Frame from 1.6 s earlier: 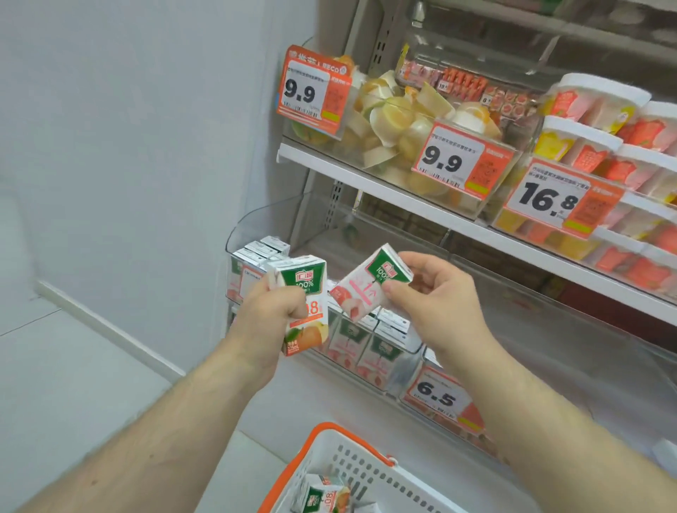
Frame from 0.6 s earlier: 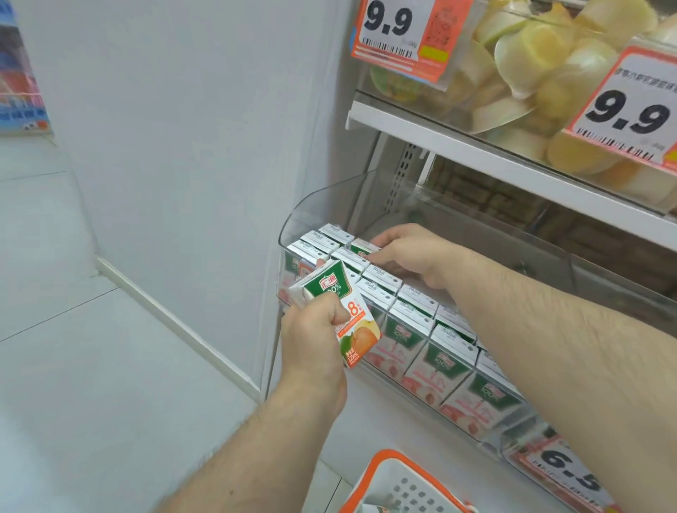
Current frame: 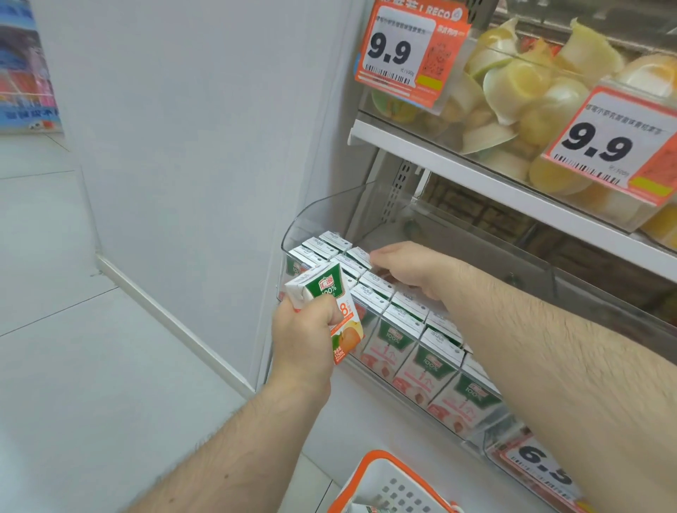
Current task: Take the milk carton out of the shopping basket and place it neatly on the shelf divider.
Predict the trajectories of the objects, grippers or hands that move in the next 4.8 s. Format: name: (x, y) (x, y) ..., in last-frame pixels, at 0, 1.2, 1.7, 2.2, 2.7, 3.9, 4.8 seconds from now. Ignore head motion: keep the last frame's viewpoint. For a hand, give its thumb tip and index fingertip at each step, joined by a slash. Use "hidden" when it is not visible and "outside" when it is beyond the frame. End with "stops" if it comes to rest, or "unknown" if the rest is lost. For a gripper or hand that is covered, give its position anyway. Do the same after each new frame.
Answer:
orange-printed juice carton: (332, 310) outside outside outside outside outside outside
left hand: (342, 321)/(349, 292) outside (617, 511)/(623, 470) (605, 487)/(619, 468) (595, 488)/(616, 464) outside outside
right hand: (372, 254)/(365, 266) outside outside outside outside outside outside

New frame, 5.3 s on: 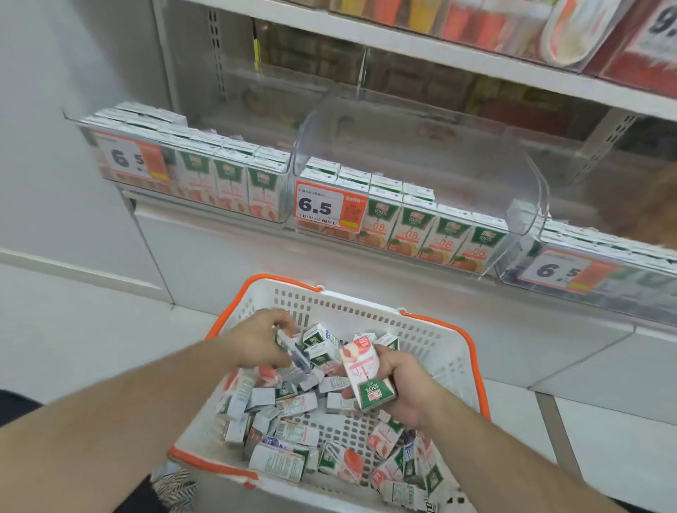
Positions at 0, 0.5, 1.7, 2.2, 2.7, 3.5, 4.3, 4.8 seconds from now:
pink peach juice carton: (367, 374) (368, 306) (211, 124) (204, 93) (190, 121) stops
purple grape juice carton: (293, 350) (305, 284) (160, 201) (147, 162) (169, 166) (165, 184) (365, 195) (398, 196)
left hand: (285, 364)/(295, 337) (305, 269)/(313, 229) (182, 128)/(212, 145) (167, 137)/(124, 116) (188, 142)/(145, 124) (85, 103)/(152, 116) (332, 193)/(340, 205) (395, 212)/(400, 188)
right hand: (374, 381)/(346, 357) (361, 321)/(336, 291) (237, 123)/(218, 122) (210, 86)/(206, 83) (200, 127)/(197, 123) (174, 107)/(160, 99) (360, 185)/(334, 177) (388, 175)/(393, 154)

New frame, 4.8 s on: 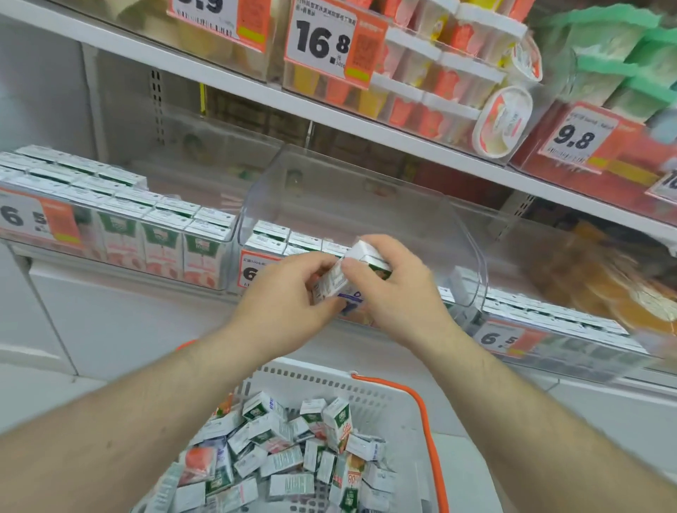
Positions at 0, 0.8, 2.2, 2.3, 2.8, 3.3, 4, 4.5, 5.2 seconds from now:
purple grape juice carton: (352, 277) (392, 265) (401, 269) stops
pink peach juice carton: hidden hidden outside outside outside (237, 479) (263, 426) (292, 402) (418, 395)
purple grape juice carton: hidden hidden hidden hidden outside (347, 496) (346, 405) (335, 354) (428, 347)
left hand: (350, 295)/(355, 270) (322, 299)/(342, 245) outside outside outside (268, 462)/(260, 473) (288, 396)/(300, 422) (323, 412)/(339, 384) (441, 430)/(428, 397)
right hand: (343, 260)/(347, 234) (389, 259)/(376, 262) outside outside outside (342, 458)/(329, 481) (375, 391)/(345, 359) (373, 365)/(343, 323) (411, 328)/(420, 333)

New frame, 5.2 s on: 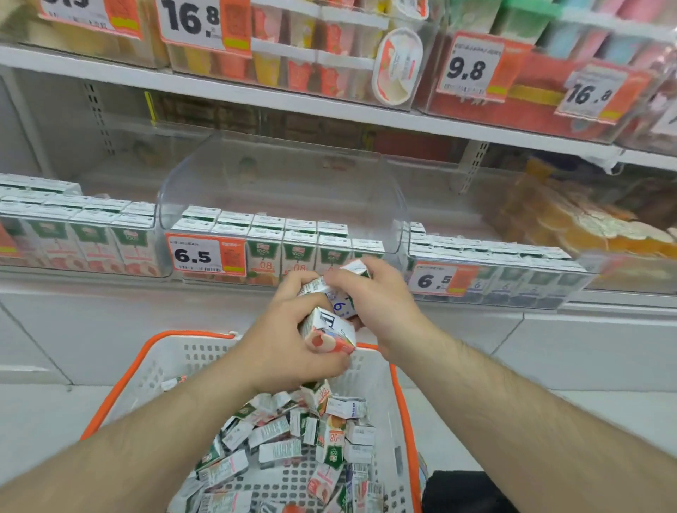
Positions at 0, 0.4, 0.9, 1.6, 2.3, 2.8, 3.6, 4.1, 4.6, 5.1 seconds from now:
pink peach juice carton: (328, 332) (414, 294) (414, 305) (418, 291) (325, 283) (223, 230) (90, 178) (82, 190) (90, 189) (90, 189)
purple grape juice carton: (338, 290) (473, 187) (434, 222) (438, 236) hidden hidden hidden hidden hidden hidden
left hand: (345, 358)/(342, 335) (423, 312)/(406, 297) (415, 320)/(406, 303) (436, 311)/(415, 298) (305, 268)/(314, 269) (209, 230)/(217, 231) (85, 212)/outside (86, 212)/(14, 186) (108, 248)/(73, 223) (197, 375)/(203, 337)
right hand: (325, 277)/(336, 281) (474, 172)/(483, 179) (427, 212)/(431, 211) (414, 209)/(420, 222) (353, 230)/(340, 269) (233, 245)/(234, 226) (97, 183)/(106, 184) (100, 189)/(95, 191) (82, 167)/(83, 176) (200, 327)/(201, 335)

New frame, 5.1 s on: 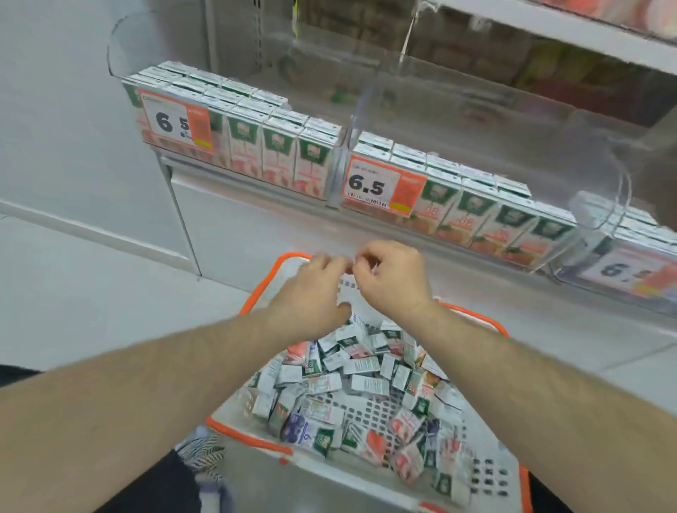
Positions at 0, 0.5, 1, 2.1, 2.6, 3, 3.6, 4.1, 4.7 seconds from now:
pink peach juice carton: (363, 443) (363, 443) (349, 444) (397, 246) (310, 86) (306, 73) (299, 112) stops
purple grape juice carton: (309, 435) (309, 435) (328, 436) (300, 212) (221, 120) (234, 132) (244, 136) (223, 114) (379, 180)
left hand: (345, 302)/(351, 269) (321, 414)/(325, 406) (310, 437)/(318, 417) (330, 213)/(339, 213) (249, 119)/(270, 116) (255, 121)/(250, 129) (260, 120)/(265, 134) (243, 100)/(265, 116) (411, 222)/(396, 171)
right hand: (361, 258)/(356, 267) (363, 414)/(361, 409) (359, 461)/(360, 447) (404, 200)/(367, 220) (319, 28)/(312, 62) (297, 56)/(315, 46) (303, 112)/(300, 122) (302, 79)/(294, 84) (351, 133)/(370, 156)

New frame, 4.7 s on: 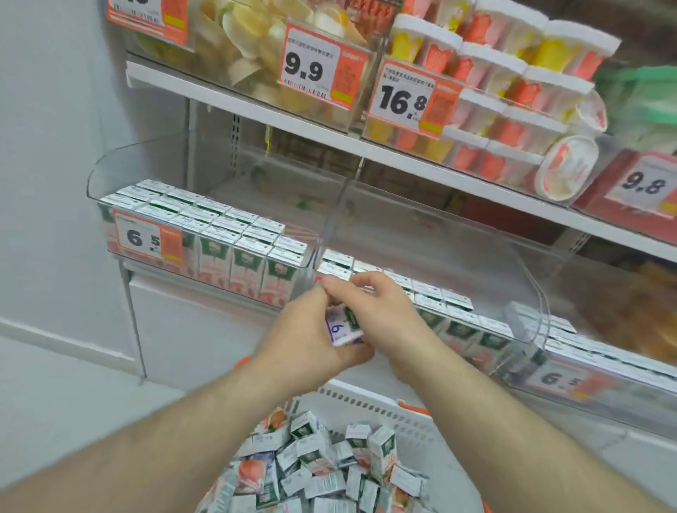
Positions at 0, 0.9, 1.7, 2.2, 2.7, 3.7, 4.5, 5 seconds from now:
purple grape juice carton: (344, 323) (472, 360) (610, 319) (584, 334) hidden hidden hidden hidden
purple grape juice carton: (408, 480) (408, 480) (408, 480) (408, 480) (408, 480) (408, 480) (408, 480) (423, 487)
left hand: (374, 350)/(359, 303) (481, 389)/(475, 343) (540, 369)/(536, 354) (537, 372)/(535, 355) (535, 370)/(544, 351) outside outside (413, 482)/(424, 464)
right hand: (319, 276)/(334, 282) (491, 371)/(468, 356) (636, 317)/(616, 295) (585, 338)/(585, 341) (594, 303)/(577, 318) unknown

